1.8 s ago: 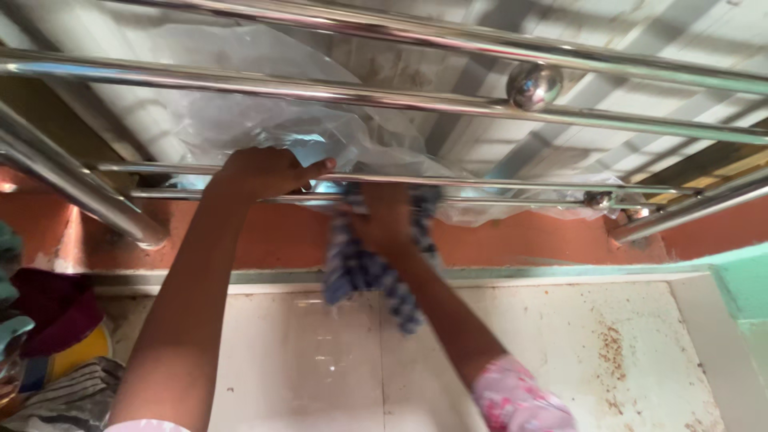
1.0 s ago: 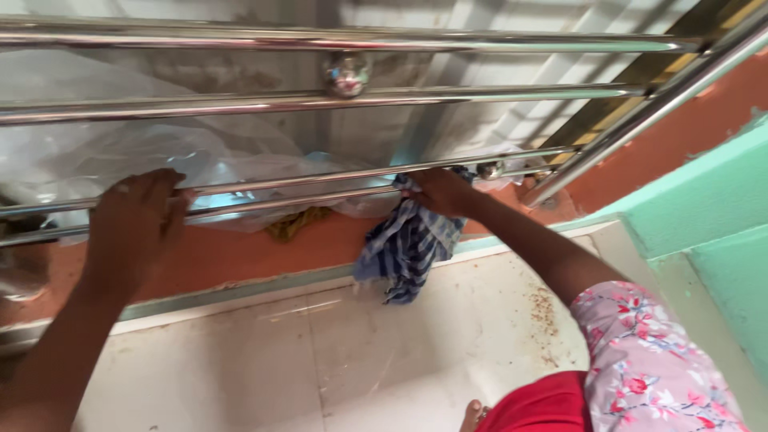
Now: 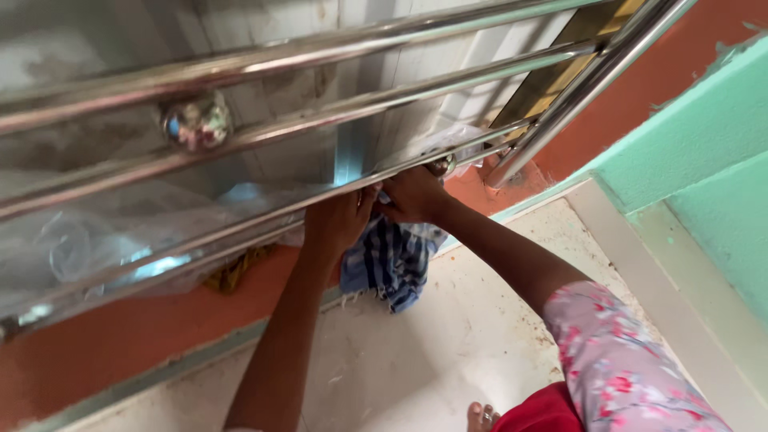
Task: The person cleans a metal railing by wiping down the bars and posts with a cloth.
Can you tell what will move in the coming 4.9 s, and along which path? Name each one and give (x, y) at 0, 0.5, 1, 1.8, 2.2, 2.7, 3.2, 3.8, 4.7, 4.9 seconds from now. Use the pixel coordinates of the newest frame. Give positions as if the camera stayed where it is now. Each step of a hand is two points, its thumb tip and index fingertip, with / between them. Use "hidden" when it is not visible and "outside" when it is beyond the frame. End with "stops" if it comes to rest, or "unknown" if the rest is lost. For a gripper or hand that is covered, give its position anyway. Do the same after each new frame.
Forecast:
blue and white checkered cloth: (391, 252) (391, 244) (480, 241) (478, 195) (467, 205) (476, 207) (466, 211) (480, 194) (464, 210) (466, 206)
left hand: (378, 189)/(361, 193) (383, 191)/(356, 198) (364, 181)/(338, 207) (427, 190)/(392, 205) (456, 184)/(425, 192) (460, 182)/(434, 179) (454, 184)/(430, 182) (437, 186)/(424, 179) (450, 179)/(420, 139) (453, 178)/(423, 160)
right hand: (383, 205)/(380, 181) (387, 199)/(383, 177) (502, 184)/(507, 163) (442, 199)/(447, 172) (458, 165)/(460, 152) (447, 172)/(449, 155) (444, 159)/(441, 157) (445, 177)/(454, 154) (458, 151)/(457, 151) (453, 148)/(457, 146)

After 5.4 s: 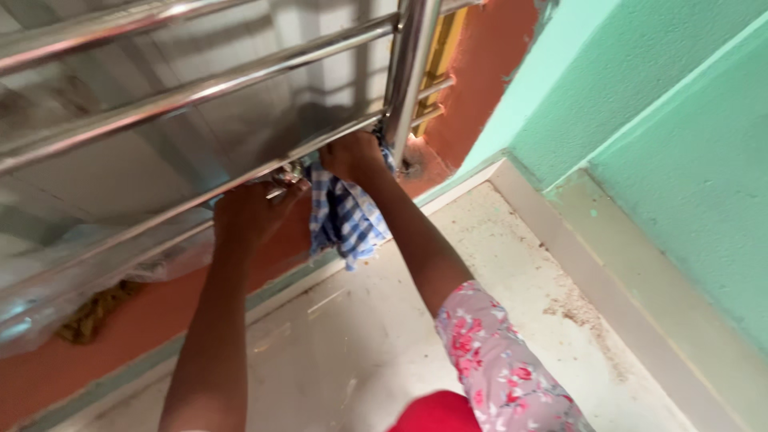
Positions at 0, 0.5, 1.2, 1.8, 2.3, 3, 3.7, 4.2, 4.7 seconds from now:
blue and white checkered cloth: (346, 210) (348, 219) (416, 255) (327, 228) (331, 238) (481, 192) (411, 182) (412, 175) (404, 189)
left hand: (305, 188)/(288, 187) (299, 198)/(281, 193) (368, 272)/(353, 263) (311, 218)/(277, 202) (317, 204)/(286, 180) (366, 171)/(356, 175) (379, 170)/(352, 157) (382, 176)/(354, 151) (378, 181)/(355, 151)
right hand: (322, 147)/(329, 145) (327, 161)/(335, 160) (384, 218)/(386, 210) (303, 181)/(295, 170) (303, 193)/(293, 167) (505, 165)/(502, 152) (372, 136)/(372, 128) (367, 152)/(364, 133) (371, 138)/(365, 126)

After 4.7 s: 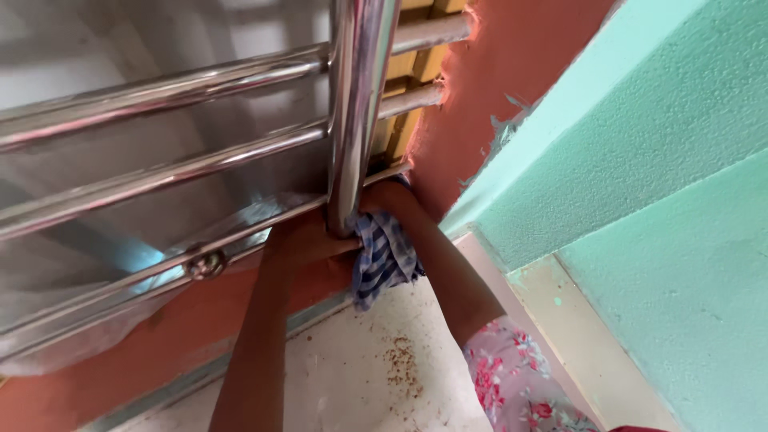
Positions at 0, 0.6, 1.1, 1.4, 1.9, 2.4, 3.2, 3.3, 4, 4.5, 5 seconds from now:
blue and white checkered cloth: (384, 250) (385, 244) (392, 236) (390, 233) (376, 244) (382, 251) (366, 263) (361, 249) (363, 265) stops
left hand: (358, 248)/(338, 211) (357, 249)/(335, 216) (357, 245)/(336, 213) (356, 242)/(334, 211) (354, 244)/(336, 212) (343, 255)/(329, 225) (350, 232)/(317, 196) (350, 232)/(316, 202) (354, 230)/(317, 194) (363, 223)/(320, 190) (362, 223)/(322, 193)
right hand: (356, 195)/(351, 181) (368, 206)/(367, 189) (363, 228)/(358, 209) (381, 212)/(381, 201) (392, 231)/(398, 218) (361, 232)/(350, 208) (363, 217)/(360, 200) (381, 207)/(375, 184) (353, 220)/(350, 204) (357, 220)/(352, 201) (368, 224)/(361, 205)

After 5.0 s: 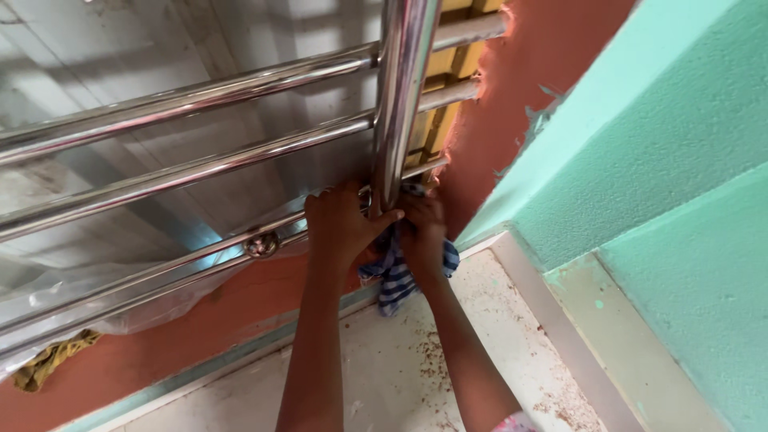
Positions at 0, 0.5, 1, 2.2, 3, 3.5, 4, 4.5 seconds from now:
blue and white checkered cloth: (400, 258) (409, 239) (410, 234) (404, 239) (406, 240) (445, 210) (423, 228) (443, 175)
left hand: (405, 217)/(367, 188) (397, 218)/(370, 184) (397, 217)/(368, 178) (399, 220)/(371, 184) (397, 228)/(375, 185) (402, 224)/(368, 186) (397, 221)/(366, 184) (363, 178)/(351, 141)
right hand: (410, 220)/(404, 200) (415, 197)/(405, 178) (419, 188)/(412, 171) (415, 200)/(406, 179) (413, 202)/(409, 182) (467, 210)/(468, 181) (432, 177)/(417, 151) (480, 142)/(482, 93)

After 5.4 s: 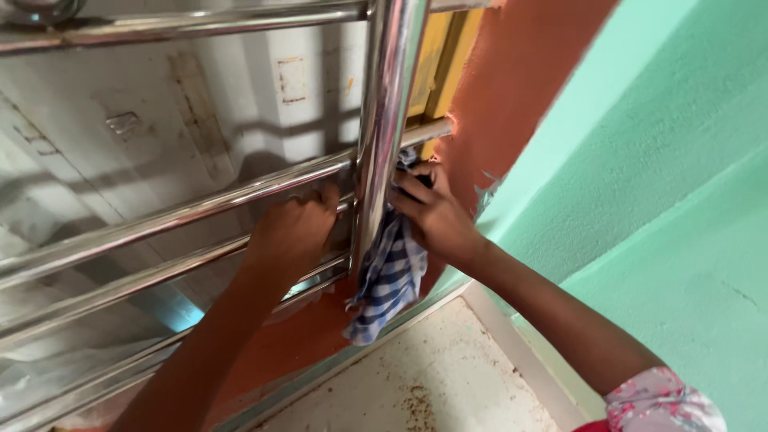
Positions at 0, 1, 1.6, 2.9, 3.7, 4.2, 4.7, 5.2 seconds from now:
blue and white checkered cloth: (389, 258) (408, 251) (414, 249) (407, 257) (413, 239) (408, 229) (412, 218) (404, 239)
left hand: (318, 226)/(321, 198) (335, 222)/(343, 199) (335, 223)/(338, 200) (326, 226)/(287, 238) (340, 189)/(323, 154) (316, 176)/(313, 151) (318, 178)/(314, 161) (315, 179)/(308, 168)
right hand: (419, 211)/(392, 189) (424, 196)/(404, 173) (446, 199)/(433, 167) (426, 198)/(405, 180) (425, 161)/(403, 131) (422, 172)/(401, 141) (446, 156)/(438, 114) (421, 161)/(401, 141)

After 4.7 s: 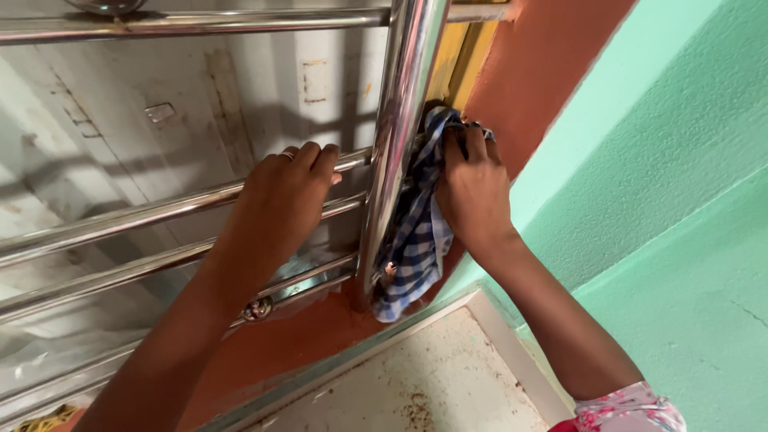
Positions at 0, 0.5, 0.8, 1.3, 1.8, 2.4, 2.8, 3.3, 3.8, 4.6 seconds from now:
blue and white checkered cloth: (418, 222) (409, 242) (408, 248) (419, 223) (421, 235) (419, 223) (438, 188) (463, 157) (436, 163) (449, 159)
left hand: (329, 178)/(326, 161) (326, 179)/(319, 168) (305, 182)/(310, 178) (303, 180)/(314, 171) (314, 184)/(322, 167) (332, 192)/(321, 161) (339, 172)/(342, 126) (331, 39)/(339, 8) (338, 26)/(335, 16) (340, 35)/(340, 20)
right hand: (454, 163)/(449, 122) (430, 166)/(411, 146) (433, 169)/(421, 145) (449, 172)/(429, 140) (449, 170)/(439, 137) (437, 169)/(425, 135) (476, 131)/(461, 87) (479, 63)/outside (454, 55)/outside (476, 63)/outside

